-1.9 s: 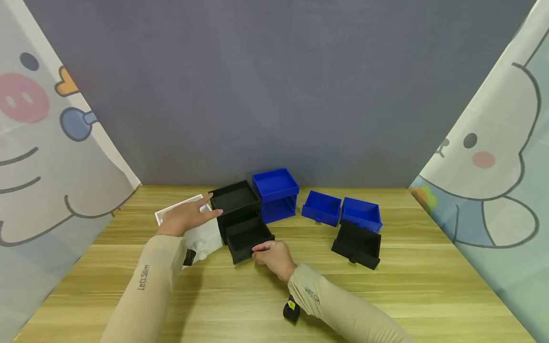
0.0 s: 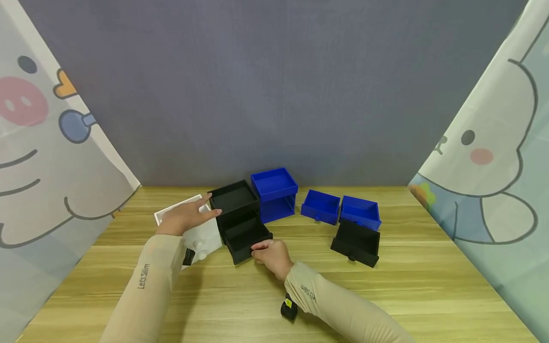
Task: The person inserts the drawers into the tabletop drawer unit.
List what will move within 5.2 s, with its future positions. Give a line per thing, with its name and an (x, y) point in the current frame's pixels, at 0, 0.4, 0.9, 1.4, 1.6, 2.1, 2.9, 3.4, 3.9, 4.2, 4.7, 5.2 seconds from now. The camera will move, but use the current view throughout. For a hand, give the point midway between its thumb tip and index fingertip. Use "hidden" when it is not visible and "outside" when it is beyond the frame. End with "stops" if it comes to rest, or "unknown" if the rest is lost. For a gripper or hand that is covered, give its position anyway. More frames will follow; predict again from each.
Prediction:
black plastic drawer: (248, 239) (247, 238) (247, 239) (245, 236) (246, 236) (245, 235) (243, 230) (243, 230) (242, 230) (242, 230) (242, 229) (239, 226)
right hand: (248, 257) (249, 258) (256, 256) (249, 252) (249, 253) (244, 255) (243, 249) (246, 248) (246, 248) (247, 249) (246, 247) (243, 239)

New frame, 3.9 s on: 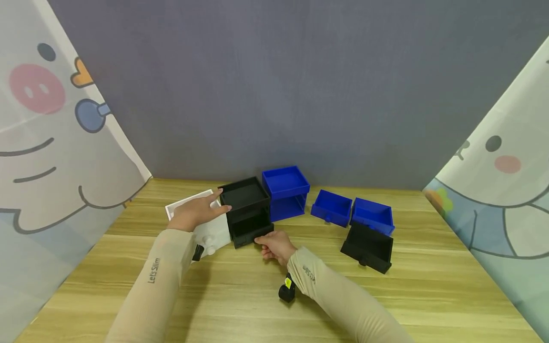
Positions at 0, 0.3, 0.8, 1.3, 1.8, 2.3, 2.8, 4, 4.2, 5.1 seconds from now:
right hand: (254, 246) (255, 247) (254, 245) (251, 237) (256, 236) (298, 243) (327, 256) (365, 267) (363, 266) (373, 269)

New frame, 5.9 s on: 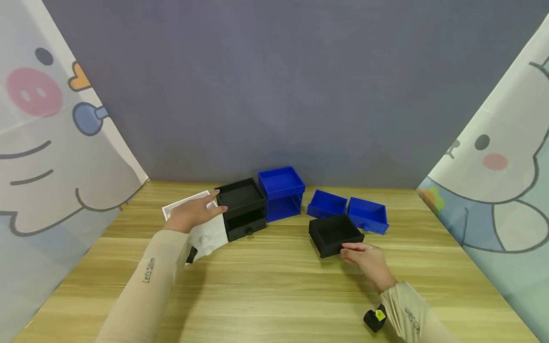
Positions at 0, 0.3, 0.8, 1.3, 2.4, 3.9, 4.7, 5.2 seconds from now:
black plastic drawer: (335, 234) (312, 227) (283, 226) (266, 227) (258, 231) (252, 229) stops
right hand: (342, 253) (320, 245) (289, 245) (272, 247) (260, 251) (252, 248) stops

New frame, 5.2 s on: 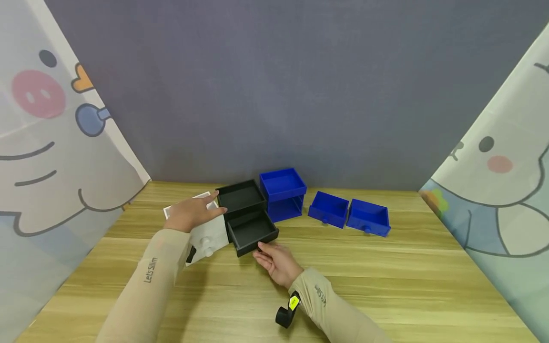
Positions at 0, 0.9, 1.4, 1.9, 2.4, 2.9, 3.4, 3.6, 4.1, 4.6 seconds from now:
black plastic drawer: (252, 232) (253, 231) (252, 228) (252, 228) (250, 226) (250, 225) (248, 222) (248, 221) (246, 219) (246, 216)
right hand: (255, 249) (256, 248) (252, 244) (256, 245) (253, 244) (252, 242) (250, 237) (251, 234) (249, 230) (247, 227)

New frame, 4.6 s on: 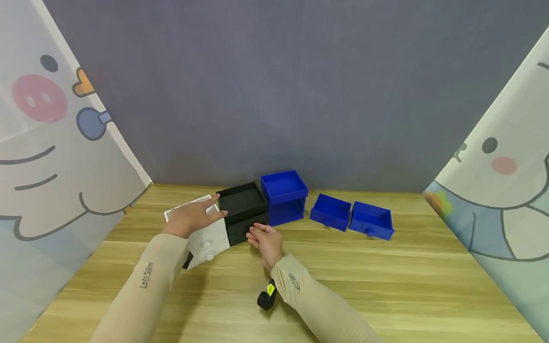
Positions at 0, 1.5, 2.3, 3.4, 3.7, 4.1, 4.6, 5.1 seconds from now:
blue plastic drawer: (330, 212) (330, 212) (330, 212) (331, 210) (331, 214) (331, 222) (324, 238) (309, 236)
left hand: (218, 205) (223, 195) (260, 184) (265, 189) stops
right hand: (248, 230) (302, 224) (333, 224) (327, 223) (330, 228) (333, 238) (327, 258) (314, 256)

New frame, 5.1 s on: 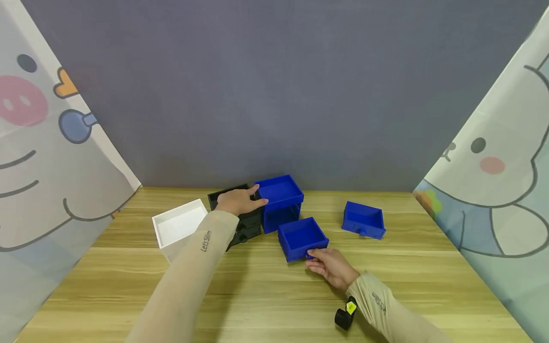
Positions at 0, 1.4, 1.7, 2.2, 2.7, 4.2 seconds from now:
blue plastic drawer: (303, 238) (288, 230) (288, 229) (287, 227) (285, 225) (284, 221)
right hand: (308, 258) (293, 248) (294, 247) (291, 244) (291, 244) (287, 234)

